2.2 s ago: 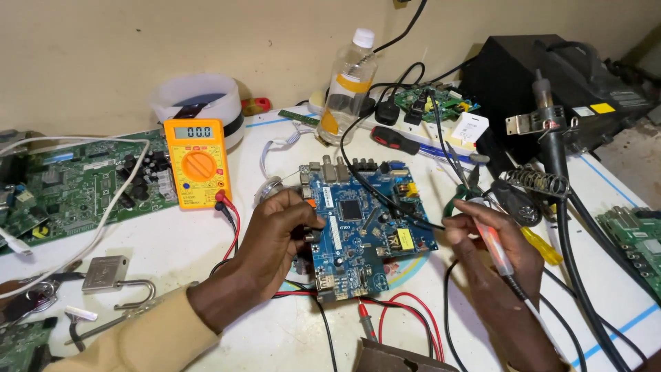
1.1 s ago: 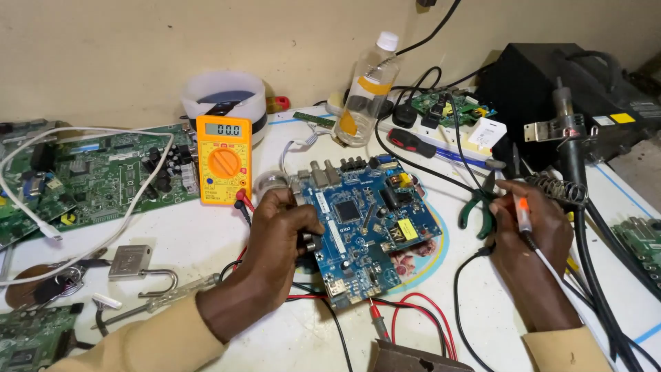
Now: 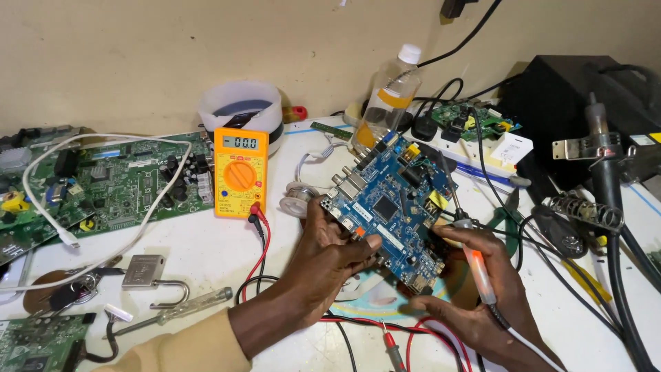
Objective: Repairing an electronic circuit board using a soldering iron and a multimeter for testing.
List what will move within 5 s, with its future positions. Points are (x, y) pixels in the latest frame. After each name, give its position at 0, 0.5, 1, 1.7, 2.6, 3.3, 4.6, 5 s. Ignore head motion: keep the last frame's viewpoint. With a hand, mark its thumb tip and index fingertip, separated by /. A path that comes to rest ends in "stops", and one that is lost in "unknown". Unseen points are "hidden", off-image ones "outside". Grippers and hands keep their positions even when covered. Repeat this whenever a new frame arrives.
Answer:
blue circuit board: (395, 209) (404, 219) (402, 220) (408, 218) (468, 247) (406, 241) (399, 234) (399, 234)
soldering iron with translucent handle: (471, 248) (481, 247) (487, 249) (505, 254) (602, 254) (543, 230) (521, 264) (497, 291)
spool of solder wire: (299, 200) (299, 200) (299, 200) (299, 200) (299, 200) (299, 200) (378, 234) (400, 272)
left hand: (380, 242)/(313, 191) (354, 241)/(342, 227) (357, 250)/(334, 243) (357, 310)/(362, 325) (369, 183)/(376, 185) (356, 243)/(334, 256) (382, 256)/(398, 244) (414, 285)/(416, 278)
right hand: (418, 300)/(448, 227) (435, 289)/(451, 225) (445, 284)/(458, 227) (459, 270)/(478, 242) (588, 287)/(601, 248) (520, 215)/(502, 188) (467, 284)/(492, 240) (448, 318)/(476, 279)

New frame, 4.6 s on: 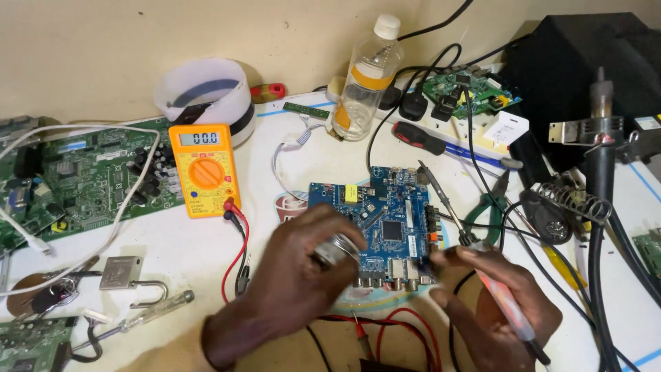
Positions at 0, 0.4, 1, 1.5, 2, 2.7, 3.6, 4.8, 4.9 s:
blue circuit board: (376, 226) (376, 226) (376, 226) (376, 226) (376, 226) (376, 226) (376, 226) (382, 244) (382, 246)
soldering iron with translucent handle: (483, 271) (459, 294) (474, 273) (496, 267) (478, 262) (496, 260) (503, 264) (476, 282) (486, 278)
spool of solder wire: (336, 250) (360, 285) (360, 295) (336, 273) (324, 260) (332, 278) (327, 268) (308, 255) (313, 275)
left hand: (346, 262)/(362, 251) (378, 289)/(381, 282) (404, 299)/(400, 301) (377, 263)/(375, 266) (354, 252)/(348, 257) (355, 264)/(348, 266) (350, 258)/(336, 262) (338, 249)/(329, 253) (339, 267)/(333, 266)
right hand: (430, 287)/(458, 245) (412, 317)/(441, 281) (438, 288)/(460, 257) (473, 267)/(484, 247) (448, 267)/(463, 239) (507, 278)/(509, 233) (497, 261)/(485, 244) (473, 295)/(481, 249) (479, 274)/(480, 241)

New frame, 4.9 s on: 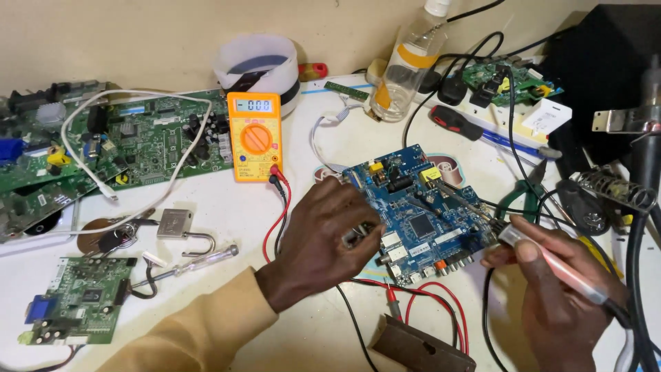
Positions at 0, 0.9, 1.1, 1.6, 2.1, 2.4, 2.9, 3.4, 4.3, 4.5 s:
soldering iron with translucent handle: (527, 248) (514, 261) (510, 259) (505, 258) (503, 258) (503, 257) (503, 258) (502, 258) (504, 258) (521, 253)
spool of solder wire: (356, 234) hidden hidden hidden hidden hidden hidden hidden (370, 241) (369, 237)
left hand: (383, 226)/(377, 227) (391, 241)/(380, 243) (391, 240)/(381, 240) (389, 238)/(379, 239) (388, 235)/(378, 239) (388, 236)/(381, 236) (389, 238)/(380, 239) (388, 238)/(379, 241) (388, 231)/(383, 229) (389, 233)/(381, 231)
right hand: (521, 242)/(522, 214) (505, 249)/(506, 257) (501, 245)/(504, 257) (497, 243)/(498, 255) (495, 243)/(497, 250) (493, 244)/(491, 250) (496, 244)/(494, 251) (491, 243)/(489, 250) (491, 244)/(493, 253) (507, 243)/(509, 240)

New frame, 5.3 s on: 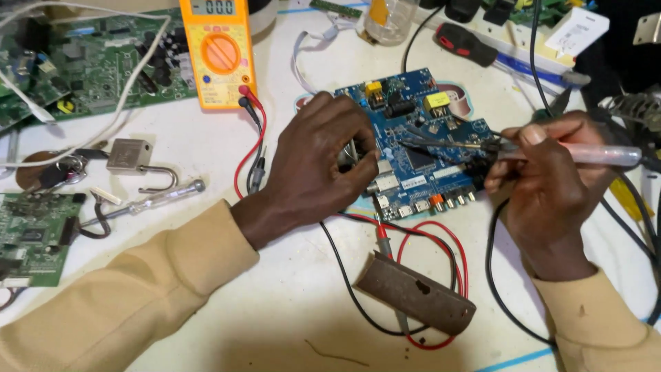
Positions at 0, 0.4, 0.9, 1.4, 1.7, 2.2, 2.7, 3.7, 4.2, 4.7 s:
soldering iron with translucent handle: (539, 153) (532, 154) (527, 152) (527, 154) (526, 153) (526, 155) (526, 156) (526, 155) (528, 156) (523, 157)
spool of solder wire: (349, 154) (355, 165) stops
right hand: (528, 133)/(537, 142) (522, 136)/(529, 144) (516, 136)/(518, 143) (515, 137)/(521, 144) (515, 137)/(519, 145) (518, 141)/(524, 146) (518, 142)/(524, 147) (517, 141)/(522, 147) (521, 141)/(524, 148) (511, 144)/(517, 150)

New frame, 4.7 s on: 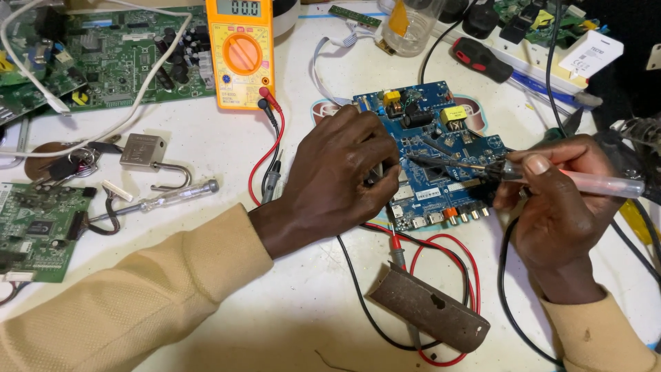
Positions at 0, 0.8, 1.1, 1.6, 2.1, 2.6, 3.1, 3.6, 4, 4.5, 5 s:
soldering iron with translucent handle: (542, 175) (508, 216) (488, 223) (484, 224) (482, 223) (481, 223) (494, 218) (491, 219) (484, 224) (484, 224) (469, 229)
spool of solder wire: (374, 174) (366, 164) (366, 163) (365, 164) (365, 165) (366, 165) (369, 170) (371, 170) (368, 162) stops
left hand: (402, 168)/(389, 168) (388, 160)/(380, 161) (388, 159)/(379, 160) (387, 159)/(378, 159) (387, 158)/(379, 160) (391, 160)/(380, 162) (396, 164)/(389, 165) (398, 165)/(391, 165) (390, 159)/(383, 160) stops
right hand: (532, 161)/(536, 168) (491, 200)/(493, 188) (470, 210)/(474, 202) (464, 213)/(467, 206) (464, 211)/(466, 206) (466, 212)/(465, 203) (476, 202)/(479, 194) (473, 204)/(481, 194) (467, 206)/(470, 204) (466, 207)/(469, 203) (460, 206)/(455, 208)

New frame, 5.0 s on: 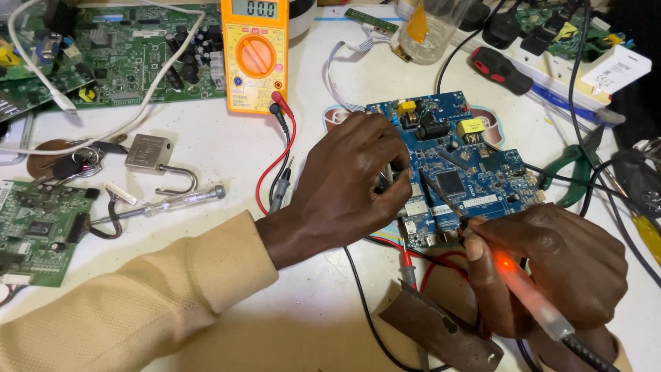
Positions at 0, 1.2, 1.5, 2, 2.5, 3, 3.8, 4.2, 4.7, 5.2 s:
soldering iron with translucent handle: (493, 251) (537, 228) (539, 230) (505, 245) (519, 240) (549, 227) (574, 212) (573, 209) (575, 209) (582, 201)
right hand: (484, 227)/(478, 227) (524, 207)/(525, 196) (525, 206)/(524, 197) (487, 229)/(493, 217) (504, 218)/(508, 209) (534, 203)/(535, 200) (564, 190)/(563, 197) (563, 190)/(566, 198) (565, 191)/(564, 196) (569, 184)/(573, 191)

